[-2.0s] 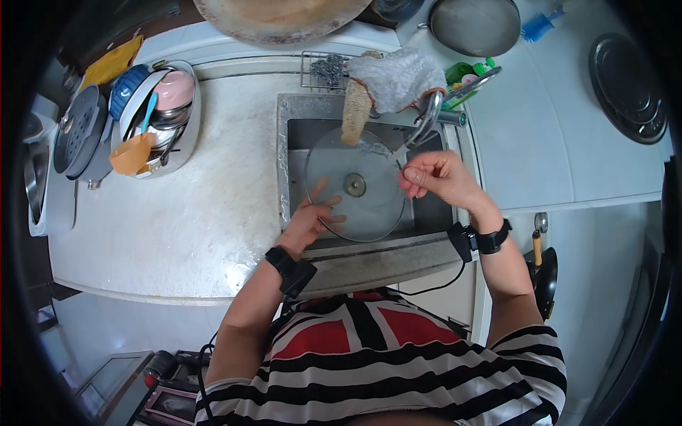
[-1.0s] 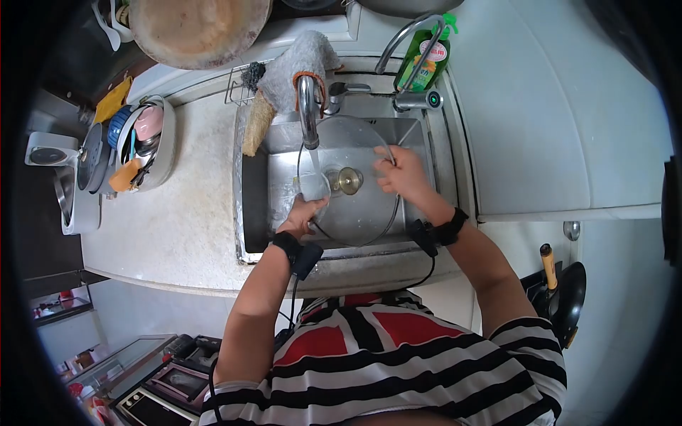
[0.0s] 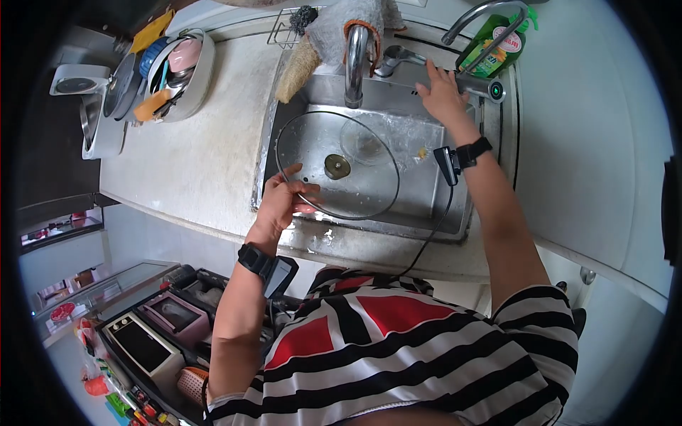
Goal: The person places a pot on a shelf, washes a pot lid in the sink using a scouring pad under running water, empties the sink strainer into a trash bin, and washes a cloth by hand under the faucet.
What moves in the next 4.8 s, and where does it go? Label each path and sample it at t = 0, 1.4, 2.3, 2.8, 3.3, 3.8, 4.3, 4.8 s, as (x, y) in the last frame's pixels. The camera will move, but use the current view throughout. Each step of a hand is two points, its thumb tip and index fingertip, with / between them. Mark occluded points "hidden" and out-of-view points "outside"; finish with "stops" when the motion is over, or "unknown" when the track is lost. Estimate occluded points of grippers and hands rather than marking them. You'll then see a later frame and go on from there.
round glass pot lid: (337, 166) (406, 167) (212, 400) (245, 422) outside outside (255, 423) (255, 423)
left hand: (302, 186)/(301, 167) (254, 317)/(254, 295) outside outside outside outside (284, 413)/(275, 400) (239, 372)/(226, 349)
right hand: (422, 88)/(432, 62) (399, 178)/(396, 166) (205, 404)/(200, 403) (237, 425)/outside outside (246, 425)/outside (254, 387)/(249, 375) (317, 299)/(315, 277)

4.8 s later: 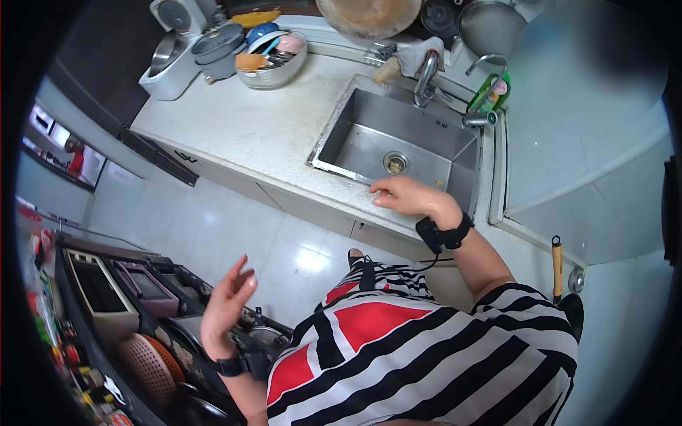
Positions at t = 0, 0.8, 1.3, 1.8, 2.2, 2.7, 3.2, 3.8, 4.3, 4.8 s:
gray dishcloth with orange trim: (418, 55) (418, 55) (418, 55) (418, 55) (418, 55) (415, 53) (467, 104) (396, 136) (392, 133) (396, 138)
left hand: (256, 281)/(245, 259) (334, 59)/(320, 56) (364, 85)/(360, 71) (401, 96)/(400, 90) (380, 158)/(383, 157) (383, 117)/(387, 113) (398, 119)/(401, 119) (393, 103)/(403, 111) (398, 117)/(403, 116) (390, 120)/(399, 128)
right hand: (377, 203)/(374, 191) (464, 122)/(469, 111) (452, 107)/(457, 94) (438, 103)/(444, 94) (411, 164)/(413, 160) (429, 37)/(433, 38) (486, 69)/(465, 72) (452, 92)/(449, 99) (408, 127)/(411, 126) (398, 105)/(395, 112)

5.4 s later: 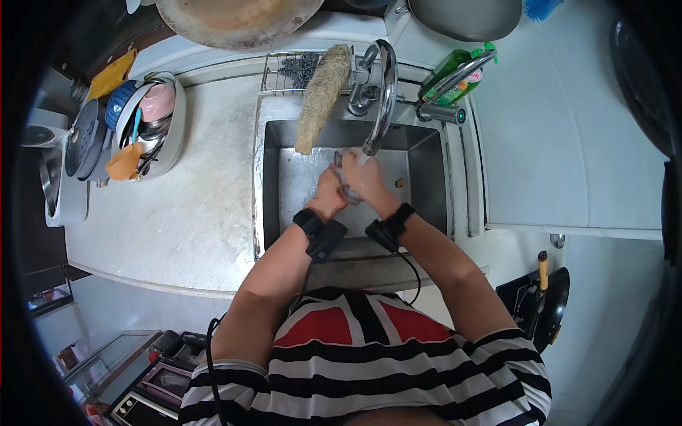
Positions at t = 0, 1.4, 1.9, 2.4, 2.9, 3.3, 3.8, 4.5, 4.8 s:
gray dishcloth with orange trim: (345, 177) (340, 160) (349, 186) (334, 165) (330, 183) (287, 186) (339, 181) (368, 173) (351, 164)
chrome faucet lever: (401, 98) (401, 98) (401, 98) (401, 98) (401, 98) (401, 98) (401, 98) (405, 101) (392, 116)
small yellow food scrap: (400, 183) (400, 183) (400, 183) (400, 183) (373, 183) (353, 184) hidden hidden hidden
left hand: (340, 163)/(349, 162) (325, 143)/(349, 151) (351, 177)/(361, 173) (339, 159)/(354, 166) (331, 175)/(339, 170) (291, 175)/(296, 167) (333, 169)/(342, 167) (355, 144)/(372, 156) (357, 149)/(361, 152)
right hand: (347, 153)/(351, 159) (353, 168)/(355, 154) (363, 156)/(366, 157) (333, 175)/(339, 173) (394, 178)/(396, 177) (358, 180)/(361, 179) (346, 167)/(342, 166) (378, 119)/(391, 96) (381, 121)/(386, 97)

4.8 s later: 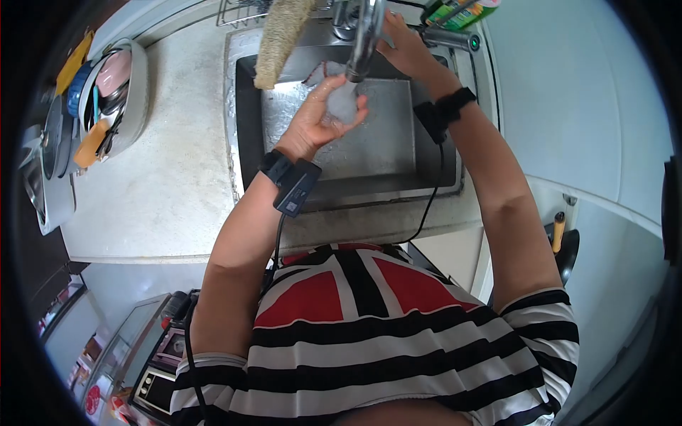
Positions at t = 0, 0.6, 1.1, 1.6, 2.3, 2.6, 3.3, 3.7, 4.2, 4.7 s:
gray dishcloth with orange trim: (340, 96) (361, 108) (372, 136) (372, 144) (263, 156) (207, 175) (218, 162) (228, 148) (266, 140) (221, 146)
chrome faucet lever: (388, 38) (388, 26) (387, 16) stops
left hand: (342, 77)/(348, 81) (354, 91)/(383, 100) (388, 124)/(389, 137) (386, 162)/(394, 153) (281, 155)/(278, 150) (223, 175)/(226, 167) (234, 167)/(237, 155) (249, 153)/(247, 142) (279, 147)/(280, 127) (234, 154)/(242, 139)
right hand: (374, 44)/(379, 17) (378, 67)/(346, 79) (357, 114)/(342, 103) (348, 128)/(344, 133) (297, 120)/(286, 100) (277, 112)/(262, 101) (341, 129)/(345, 120) (340, 133)/(343, 126) (338, 125)/(338, 124) (366, 116)/(371, 102)

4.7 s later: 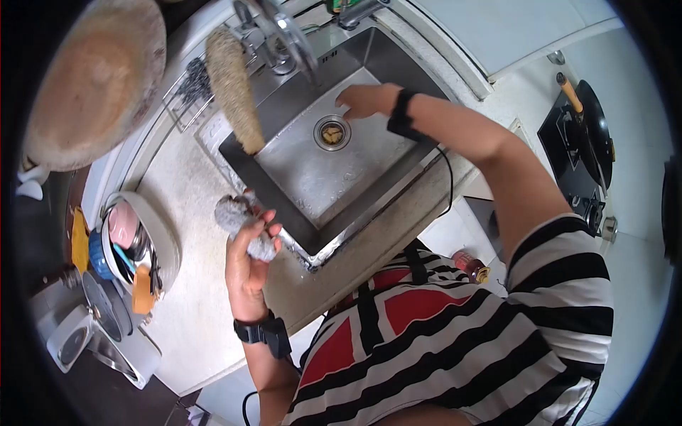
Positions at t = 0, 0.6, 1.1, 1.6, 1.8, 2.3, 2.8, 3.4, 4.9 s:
gray dishcloth with orange trim: (243, 224) (351, 204) (318, 207) (320, 204) (321, 203) (248, 224) (242, 238) (228, 255) (355, 279)
metal sink strainer basket: (332, 133) (332, 133) (332, 133) (332, 133) (332, 133) (332, 133) (332, 133) (326, 134) (500, 316)
left hand: (258, 223)/(257, 207) (333, 189)/(349, 183) (339, 203)/(337, 209) (344, 197)/(344, 204) (338, 212)/(326, 202) (262, 227)/(250, 207) (251, 238)/(243, 220) (238, 256)/(227, 245) (365, 298)/(353, 254)
right hand: (344, 119)/(340, 106) (332, 148)/(312, 153) (289, 179)/(290, 183) (303, 179)/(301, 180) (302, 174)/(305, 173) (370, 147)/(357, 118) (357, 132)/(346, 117) (338, 150)/(336, 142) (493, 322)/(497, 321)

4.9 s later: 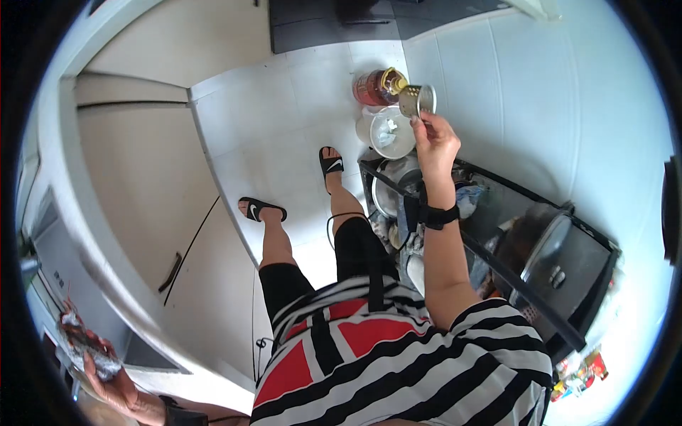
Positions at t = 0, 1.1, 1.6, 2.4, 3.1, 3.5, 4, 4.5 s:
gray dishcloth with orange trim: (88, 343) (80, 370) (107, 407) (118, 392) (88, 372) (77, 317) (68, 298) (79, 300)
metal sink strainer basket: (418, 101) (379, 107) (39, 267) (100, 223) (97, 228) stops
left hand: (87, 355)/(75, 333) (78, 378)/(65, 360) (108, 410)/(104, 402) (115, 396)/(118, 389) (85, 378)/(84, 367) (76, 327)/(70, 315) (65, 309)/(63, 296) (78, 312)/(71, 296)
right hand: (419, 121)/(422, 114) (381, 117)/(382, 115) (39, 258)/(40, 255) (98, 216)/(101, 214) (47, 242)/(49, 242) (33, 248)/(30, 241) (30, 232)/(33, 231) (52, 281)/(61, 282)

